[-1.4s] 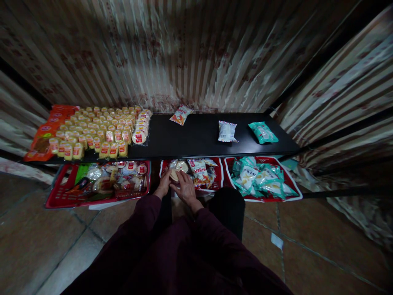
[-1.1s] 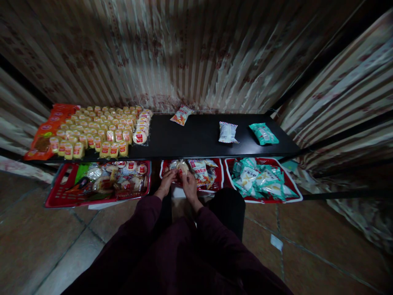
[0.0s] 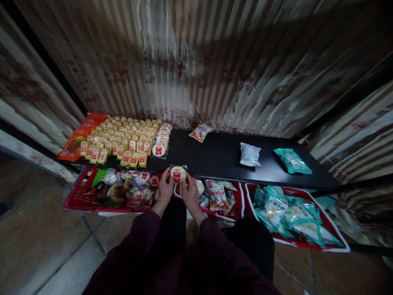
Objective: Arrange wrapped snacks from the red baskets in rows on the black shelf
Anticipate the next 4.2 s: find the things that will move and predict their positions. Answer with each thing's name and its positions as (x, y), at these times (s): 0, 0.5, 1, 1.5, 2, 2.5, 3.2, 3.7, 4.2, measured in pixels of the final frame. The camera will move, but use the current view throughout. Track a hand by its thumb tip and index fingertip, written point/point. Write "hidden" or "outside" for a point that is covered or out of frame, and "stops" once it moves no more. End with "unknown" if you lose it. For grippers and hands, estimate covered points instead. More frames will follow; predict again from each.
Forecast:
round white wrapped cake with red label: (178, 174) (161, 157) (158, 153) stops
left hand: (173, 177)/(171, 168) (157, 160)/(155, 152) (157, 161)/(155, 152) (158, 162)/(157, 154) (160, 166)/(159, 156) (184, 188)/(186, 183) (192, 196)/(195, 186) (193, 194)/(196, 185) (197, 192)/(195, 186)
right hand: (184, 180)/(185, 174) (167, 162)/(168, 155) (164, 159)/(164, 154) (164, 159)/(165, 153) (170, 167)/(169, 161) (189, 186)/(185, 181) (197, 192)/(195, 186) (201, 188)/(201, 184) (208, 188)/(204, 189)

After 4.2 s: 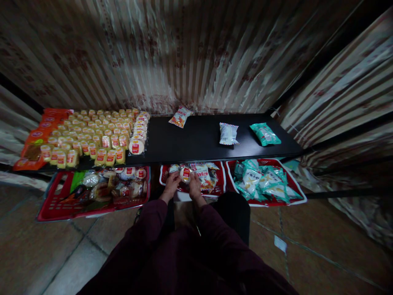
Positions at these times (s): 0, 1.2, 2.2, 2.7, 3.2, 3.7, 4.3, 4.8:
round white wrapped cake with red label: (185, 174) (182, 179) (171, 180) (175, 182) (181, 179) (178, 177) (154, 166) (137, 154)
left hand: (182, 177)/(180, 172) (178, 178)/(178, 171) (171, 174)/(174, 175) (174, 177)/(175, 173) (176, 179)/(175, 173) (171, 178)/(171, 172) (149, 168)/(148, 163) (132, 157)/(127, 149)
right hand: (192, 172)/(188, 173) (187, 177)/(187, 176) (172, 192)/(170, 182) (172, 189)/(175, 181) (185, 182)/(186, 177) (183, 181)/(184, 175) (160, 170)/(164, 161) (144, 156)/(147, 146)

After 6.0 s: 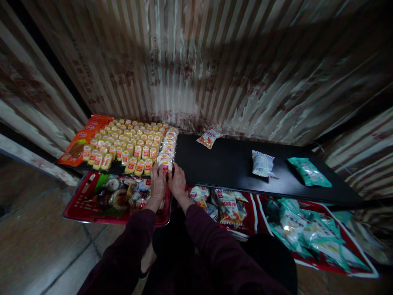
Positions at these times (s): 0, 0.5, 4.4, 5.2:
bunch of clear-wrapped cakes: hidden hidden (149, 203) (209, 202)
left hand: (165, 173)/(164, 164) (167, 175)/(166, 167) (147, 195)/(148, 195) (194, 190)/(196, 193)
right hand: (172, 171)/(173, 163) (172, 173)/(176, 165) (150, 194)/(151, 190) unknown

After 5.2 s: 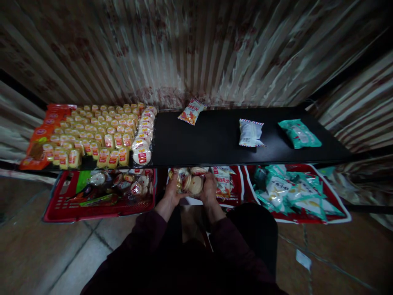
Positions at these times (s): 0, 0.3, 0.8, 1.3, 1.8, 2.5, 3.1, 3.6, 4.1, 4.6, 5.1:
small yellow wrapped cake: hidden hidden hidden hidden (183, 180) (182, 182) (179, 178) (178, 177) (166, 177) (144, 179) (93, 177)
left hand: (178, 172)/(180, 175) (181, 176)/(181, 176) (187, 175)/(181, 173) unknown

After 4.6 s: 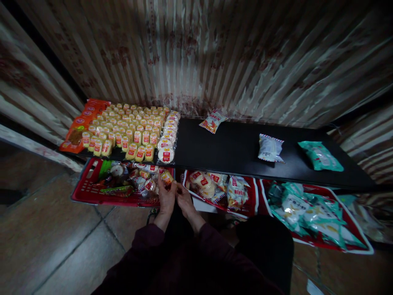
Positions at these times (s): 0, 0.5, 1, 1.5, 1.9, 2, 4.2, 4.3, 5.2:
small yellow wrapped cake: (166, 176) (124, 166) (112, 147) (115, 145) (107, 147) (107, 148) (117, 147) stops
left hand: (172, 182)/(160, 173) (131, 169)/(117, 163) (118, 149)/(107, 142) (120, 148)/(113, 143) (117, 153)/(114, 147) (116, 155)/(114, 149) (159, 178)/(160, 182) unknown
right hand: (172, 187)/(171, 184) (164, 198)/(161, 191) (166, 196)/(161, 192) (150, 187)/(145, 177) (121, 160)/(117, 150) (120, 159)/(116, 150) (155, 194)/(150, 193) (156, 194)/(150, 193) (201, 188)/(196, 181)

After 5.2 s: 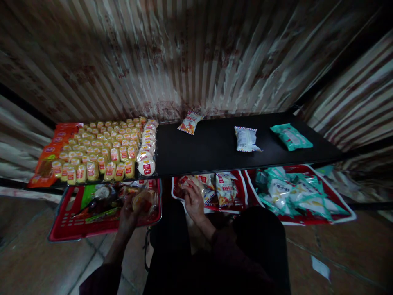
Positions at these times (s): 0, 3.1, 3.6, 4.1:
round pale wrapped cake with red label: (142, 201) (202, 188) stops
right hand: (187, 194)/(181, 188) (206, 185)/(209, 187) (205, 186)/(209, 187) (206, 191)/(205, 188)

